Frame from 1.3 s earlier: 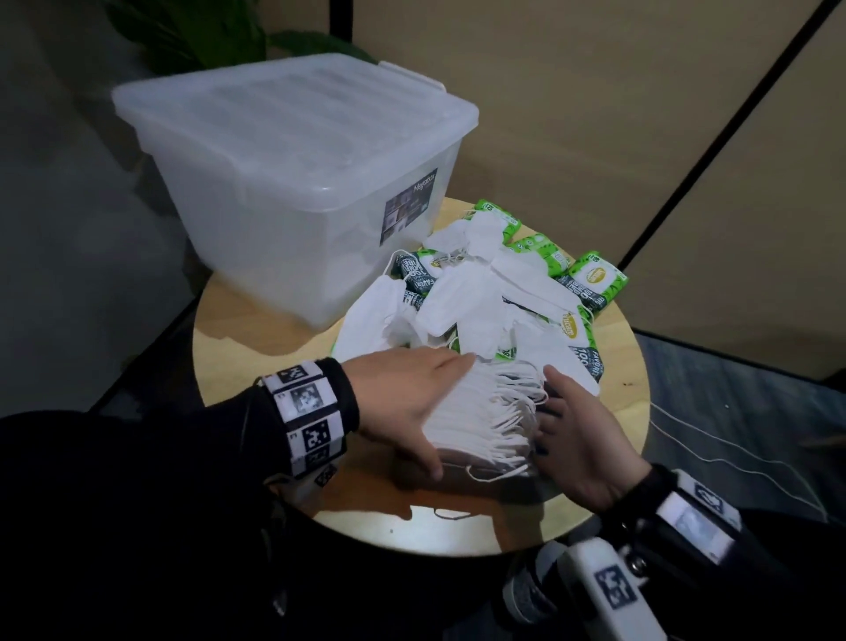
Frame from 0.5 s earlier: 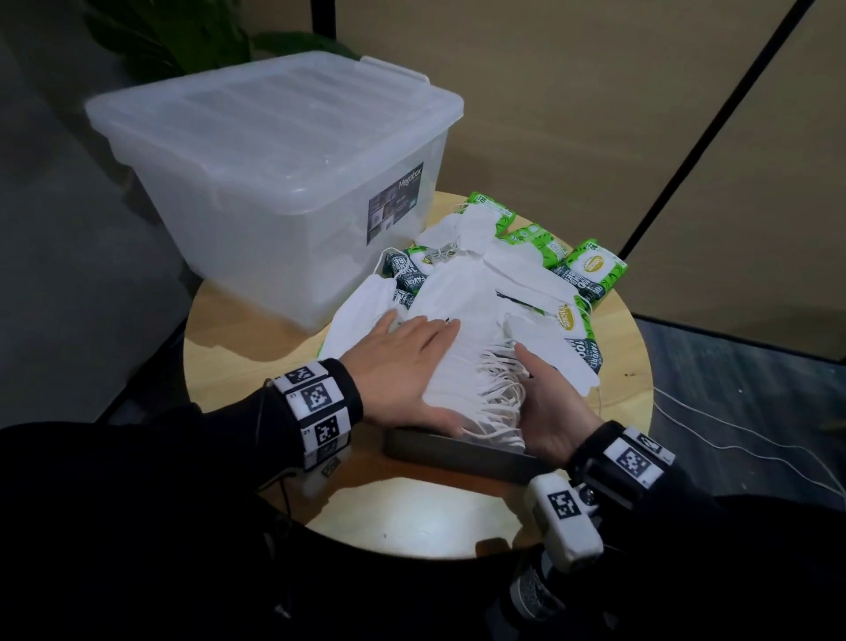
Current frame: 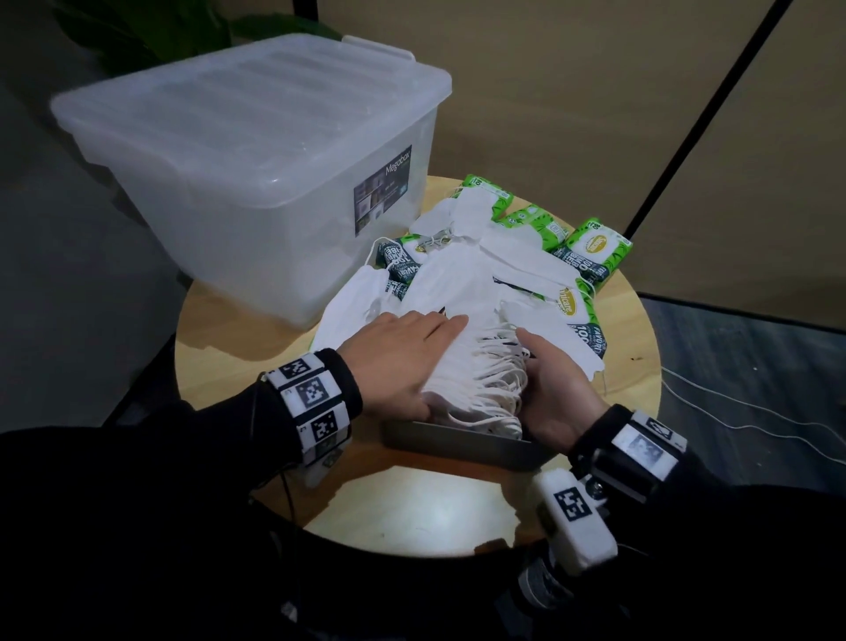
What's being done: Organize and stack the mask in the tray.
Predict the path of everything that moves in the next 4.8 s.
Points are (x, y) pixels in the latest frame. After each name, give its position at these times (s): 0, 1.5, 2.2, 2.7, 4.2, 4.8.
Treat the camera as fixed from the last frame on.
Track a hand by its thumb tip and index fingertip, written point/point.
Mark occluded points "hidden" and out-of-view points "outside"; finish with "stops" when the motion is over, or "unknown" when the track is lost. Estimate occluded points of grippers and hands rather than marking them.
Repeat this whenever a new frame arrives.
thick stack of white masks: (473, 378) (450, 388) stops
white face mask: (435, 279) (437, 272) (415, 146) (466, 189) (446, 189) (499, 212)
white face mask: (529, 264) (522, 258) (558, 203) (522, 195) hidden hidden
left hand: (442, 407)/(462, 313) (420, 293)/(437, 260) (422, 172)/(424, 157) (465, 207)/(465, 207) (446, 203)/(438, 177) (360, 92)/(336, 113)
right hand: (509, 327)/(471, 340) (535, 277)/(538, 262) (561, 226)/(567, 214) (520, 225)/(510, 229) (533, 214)/(537, 231) (545, 250)/(560, 263)

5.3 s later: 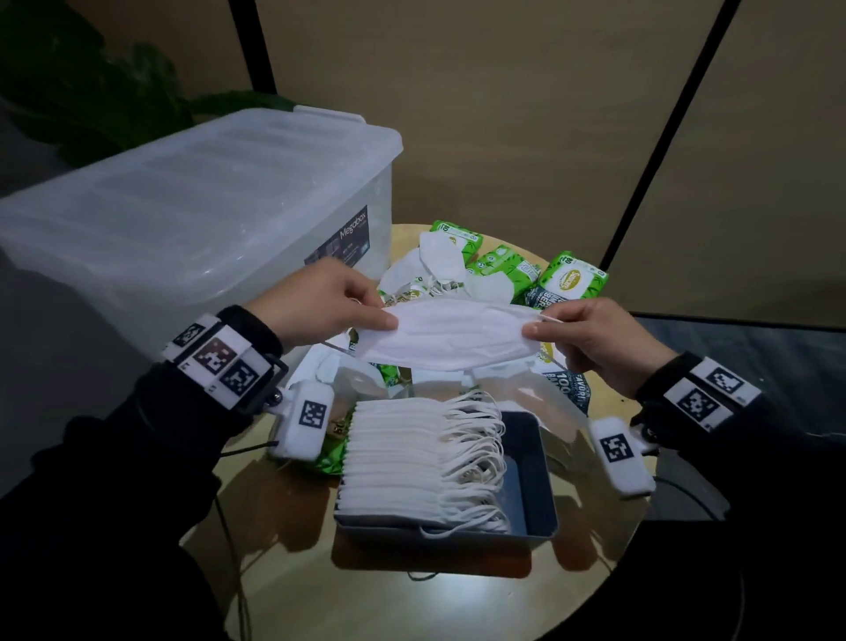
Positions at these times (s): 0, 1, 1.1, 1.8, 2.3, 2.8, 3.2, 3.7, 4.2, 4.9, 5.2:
white face mask: (449, 333) (546, 286) (562, 302) (591, 285) (525, 295) (536, 293) (549, 260) hidden hidden hidden hidden
white face mask: (438, 360) (438, 360) (438, 360) (439, 302) (482, 205) (524, 219) (484, 207) (524, 247) (559, 258) (541, 299) (513, 311)
white face mask: hidden hidden hidden (446, 365) (446, 365) (446, 365) (446, 365) (446, 365) (446, 365) (430, 280) (448, 219)
left hand: (398, 322)/(381, 325) (479, 288)/(464, 296) (477, 290)/(462, 301) (436, 306)/(419, 302) (477, 213)/(476, 206) (512, 218)/(511, 218) (494, 222)/(490, 234) (529, 263)/(517, 276) (528, 288)/(505, 303) (423, 269)/(414, 269) (407, 225)/(428, 218)
right hand: (526, 333)/(547, 343) (546, 273)/(531, 271) (562, 289)/(560, 286) (592, 275)/(595, 275) (539, 278)/(533, 277) (548, 272)/(543, 274) (553, 268)/(565, 278) (543, 272)/(551, 255) (596, 261)/(593, 258) (570, 268)/(564, 275) (534, 281)/(528, 292)

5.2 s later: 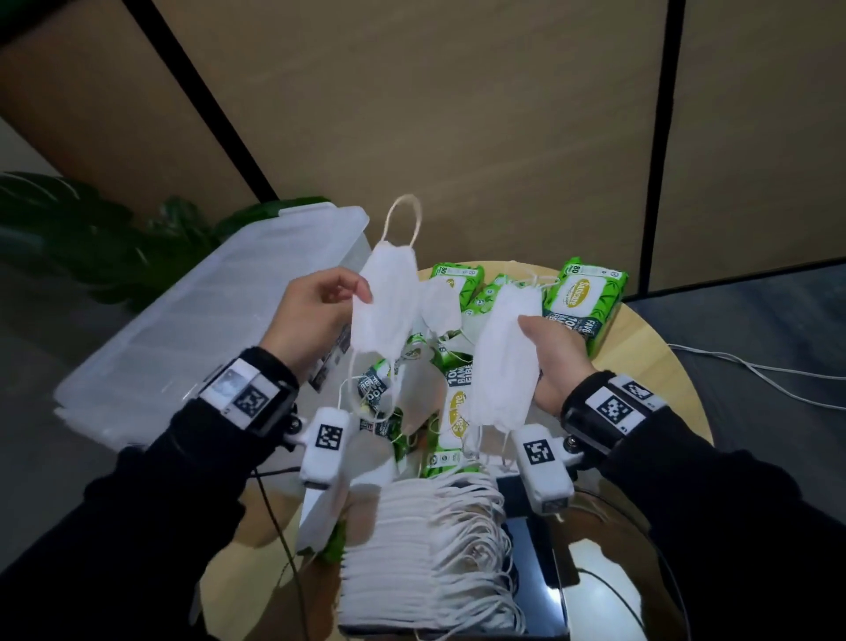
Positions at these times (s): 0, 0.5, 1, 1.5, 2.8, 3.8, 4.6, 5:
white face mask: (506, 354) (504, 353) (558, 286) hidden hidden hidden hidden hidden
white face mask: (386, 301) (420, 310) (457, 303) (461, 298) (469, 307) (491, 366) (446, 381) (446, 381)
white face mask: (325, 509) (325, 509) (325, 509) (325, 509) (325, 509) (325, 509) (318, 502) (318, 487)
white face mask: hidden hidden hidden hidden (569, 447) (569, 447) (531, 467) (513, 426)
left hand: (358, 313)/(369, 305) (405, 315)/(398, 290) (478, 320)/(479, 324) (476, 316)/(467, 321) (332, 285)/(316, 311) (402, 348)/(400, 362) (334, 445)/(327, 445) (342, 452)/(328, 411)
right hand: (515, 320)/(520, 328) (513, 311)/(517, 322) (518, 311)/(521, 300) (485, 311)/(501, 286) (517, 301)/(509, 296) (574, 331)/(579, 320) (536, 462)/(538, 416) (521, 391)/(530, 380)

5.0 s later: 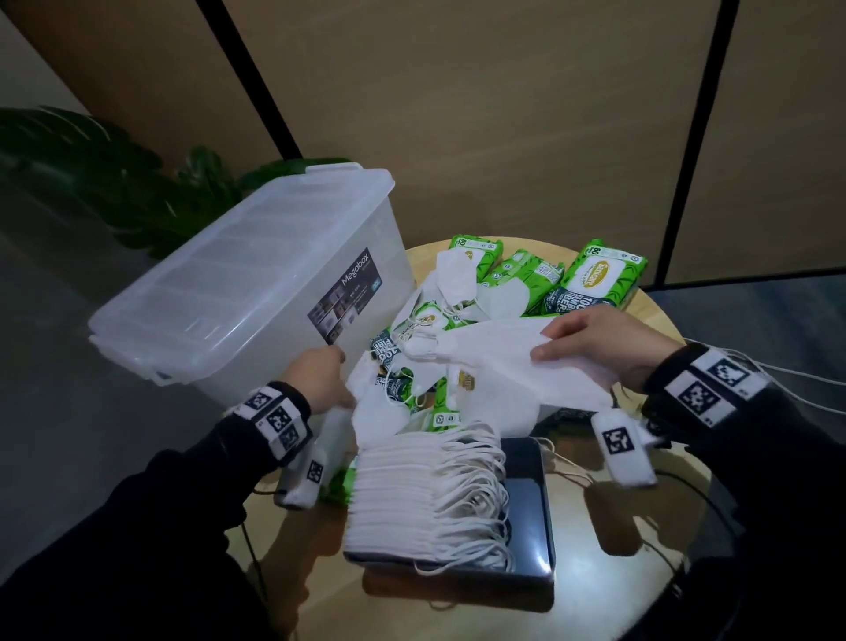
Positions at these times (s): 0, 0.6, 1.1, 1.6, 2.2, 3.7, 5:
white face mask: (337, 423) (350, 297) (423, 310) (486, 326) (533, 389) (484, 370) (506, 356)
white face mask: (535, 363) (524, 318) (531, 314) (571, 312) (653, 398) (545, 387) (544, 382)
left hand: (354, 404)/(342, 366) (336, 285)/(346, 278) (409, 292)/(410, 285) (461, 311)/(462, 303) (514, 380)/(507, 375) (426, 374)/(414, 386) (433, 375)/(433, 379)
right hand: (531, 359)/(541, 350) (539, 312)/(534, 303) (516, 323)/(534, 292) (535, 304)/(527, 304) (498, 372)/(508, 381) (579, 305)/(588, 305) (557, 295)/(542, 300)

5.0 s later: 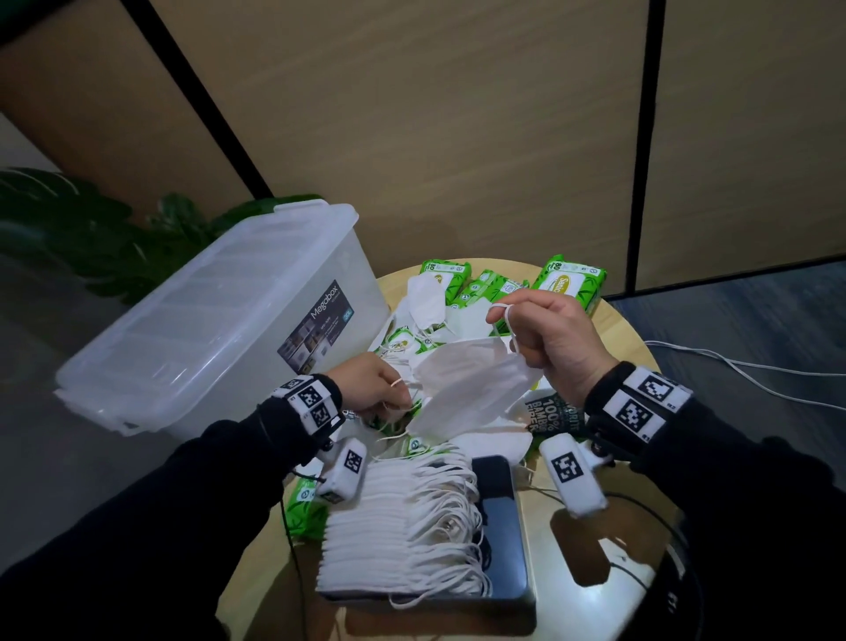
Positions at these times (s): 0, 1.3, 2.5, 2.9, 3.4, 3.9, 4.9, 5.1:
white face mask: (465, 377) (467, 349) (457, 359) stops
white face mask: hidden (401, 321) hidden (399, 321) (470, 284) (521, 312) stops
white face mask: (426, 300) (426, 300) (426, 300) (426, 300) (433, 295) (440, 290) (436, 286) (417, 288)
left hand: (406, 400)/(406, 405) (379, 342)/(376, 344) (420, 328)/(409, 316) (386, 338)/(373, 343) (434, 312)/(443, 297) (453, 298)/(427, 308) (449, 319)/(429, 311) (396, 287)/(401, 293)
right hand: (511, 314)/(495, 319) (566, 316)/(567, 308) (500, 377)/(500, 333) (514, 287)/(511, 286) (479, 286)/(473, 301) (512, 306)/(520, 311) (526, 298)/(529, 302) (523, 296)/(526, 299)

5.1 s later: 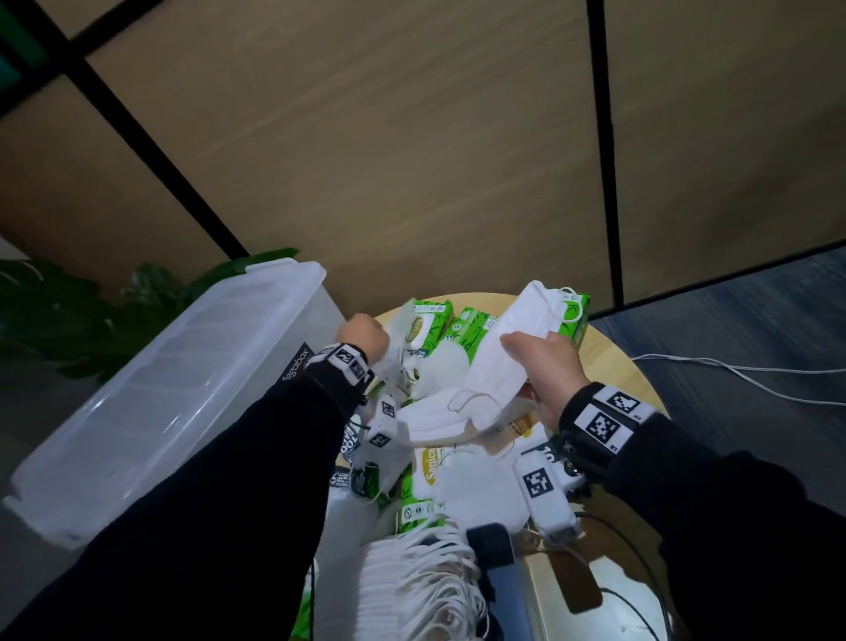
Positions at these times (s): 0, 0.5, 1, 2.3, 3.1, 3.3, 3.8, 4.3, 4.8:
white face mask: (509, 352) (495, 361) (532, 322) hidden hidden hidden hidden hidden hidden
white face mask: (395, 337) (424, 348) (486, 357) (434, 376) (437, 377) (435, 386) (453, 409) stops
left hand: (374, 339)/(381, 344) (403, 403)/(407, 366) (463, 374)/(448, 382) (362, 408)/(342, 432) (309, 349)/(306, 336) (324, 363)/(312, 368) (362, 413)/(353, 409) (406, 424)/(395, 387) (415, 449)/(411, 400)
right hand: (503, 339)/(507, 341) (492, 336)/(488, 342) (475, 350)/(467, 346) (469, 363)/(489, 379) (524, 344)/(534, 364) (555, 327)/(566, 345) (547, 371)/(547, 360) (479, 415)/(489, 359) (493, 436)/(485, 391)

